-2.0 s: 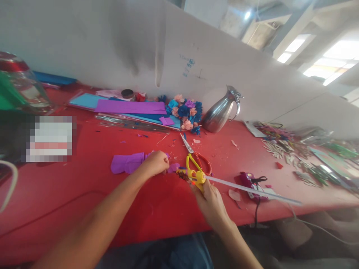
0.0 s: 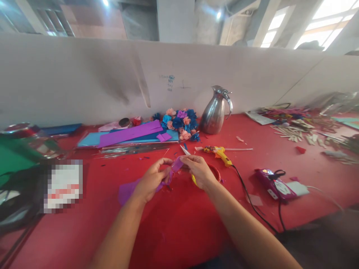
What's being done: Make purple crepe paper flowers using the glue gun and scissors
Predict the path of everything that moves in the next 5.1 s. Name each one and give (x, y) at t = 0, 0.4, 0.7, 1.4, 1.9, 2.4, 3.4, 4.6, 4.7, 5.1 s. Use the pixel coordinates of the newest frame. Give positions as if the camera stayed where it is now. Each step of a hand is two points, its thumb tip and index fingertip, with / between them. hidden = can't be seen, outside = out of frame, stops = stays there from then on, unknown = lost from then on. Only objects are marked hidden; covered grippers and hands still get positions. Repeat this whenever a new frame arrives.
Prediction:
left hand: (174, 169)/(174, 164) (174, 169)/(172, 167) (174, 169)/(172, 168) (175, 166)/(170, 172) (176, 167)/(174, 172) stops
right hand: (180, 157)/(178, 160) (179, 158)/(177, 161) (179, 159)/(177, 161) (176, 162)/(177, 163) (177, 161)/(177, 164) (177, 165)/(177, 166) (177, 165)/(176, 166) stops

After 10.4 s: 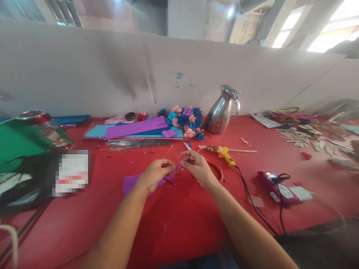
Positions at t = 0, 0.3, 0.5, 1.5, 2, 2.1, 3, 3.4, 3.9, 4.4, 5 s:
purple crepe paper flower core: (178, 167) (178, 167) (178, 167) (171, 156) (172, 157) (172, 157) (170, 160) (171, 160) (169, 158) (168, 157) (170, 160)
left hand: (179, 168)/(176, 169) (179, 168)/(175, 168) (180, 168)/(177, 168) (175, 161)/(170, 159) (176, 161)/(174, 162) (177, 162)/(174, 164) (177, 163)/(169, 163) (175, 165)/(175, 164) (175, 164)/(172, 162) (173, 162)/(171, 162) (175, 167)/(173, 167)
right hand: (180, 163)/(181, 156) (180, 164)/(181, 155) (180, 164)/(181, 155) (173, 169)/(174, 164) (171, 172)/(170, 173) (170, 173)/(169, 174) (169, 172)/(167, 176) (170, 173)/(168, 175) (171, 172)/(169, 172) (170, 172)/(169, 174) (170, 173)/(169, 177)

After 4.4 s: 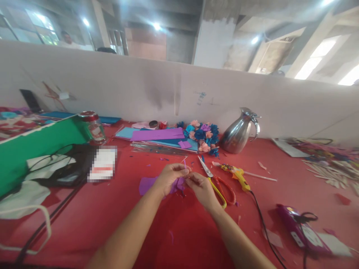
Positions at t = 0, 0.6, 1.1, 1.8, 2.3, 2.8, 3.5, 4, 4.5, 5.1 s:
purple crepe paper flower core: (186, 166) (188, 169) (180, 168) (168, 158) (168, 159) (172, 161) (171, 168) (171, 166) (173, 168) (151, 156)
left hand: (191, 171)/(188, 171) (192, 176)/(190, 176) (183, 174)/(180, 173) (171, 162)/(169, 165) (171, 163)/(169, 165) (174, 164)/(172, 167) (178, 173)/(178, 173) (176, 169)/(177, 170) (178, 169)/(180, 169) (164, 158)/(164, 155)
right hand: (186, 180)/(184, 182) (186, 181)/(184, 184) (183, 184)/(181, 186) (192, 179)/(188, 178) (190, 182)/(186, 182) (187, 183)/(184, 184) (185, 182)/(184, 182) (188, 183)/(184, 183) (188, 183)/(184, 185) (181, 174)/(180, 176)

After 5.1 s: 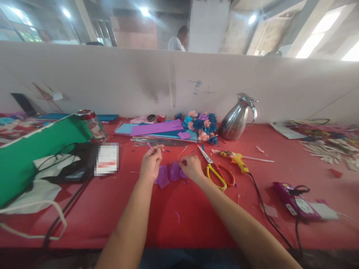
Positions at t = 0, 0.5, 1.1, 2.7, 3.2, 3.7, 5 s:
yellow hot glue gun: (237, 159) (237, 159) (237, 159) (237, 157) (209, 145) hidden (196, 156)
purple crepe paper flower core: (151, 148) (166, 151) (162, 152) (172, 146) stops
purple crepe paper petal: (182, 169) (180, 157) (178, 157) (184, 154) (179, 157) stops
left hand: (163, 149)/(163, 147) (178, 158)/(176, 149) (178, 158)/(174, 153) (186, 151)/(181, 151) (177, 155)/(179, 154) (176, 156)/(175, 150) (176, 157)/(175, 150)
right hand: (181, 164)/(180, 165) (184, 155)/(186, 158) (181, 160)/(182, 161) (236, 165)/(239, 165) (206, 151)/(207, 152) unknown

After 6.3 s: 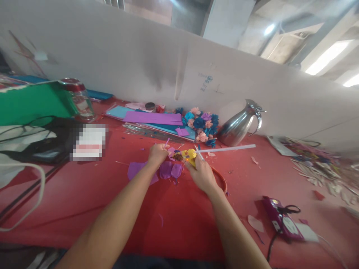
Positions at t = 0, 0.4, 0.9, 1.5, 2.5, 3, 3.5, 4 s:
yellow hot glue gun: (190, 156) (197, 154) (210, 150) (231, 163) stops
purple crepe paper flower core: (167, 143) (167, 143) (167, 143) (179, 145) (189, 146) (191, 155) stops
purple crepe paper petal: (171, 153) (172, 154) (172, 154) (184, 156) (202, 153) (199, 153) stops
left hand: (169, 153)/(169, 146) (169, 153)/(170, 147) (169, 153)/(169, 147) (184, 154)/(184, 142) (191, 154)/(186, 154) (196, 161)/(192, 155) (195, 161)/(191, 158) (195, 160)/(190, 158)
right hand: (187, 162)/(190, 159) (193, 160)/(196, 158) (203, 154)/(204, 156) (198, 151)/(197, 147) (209, 145)/(202, 148) (205, 146)/(198, 148) stops

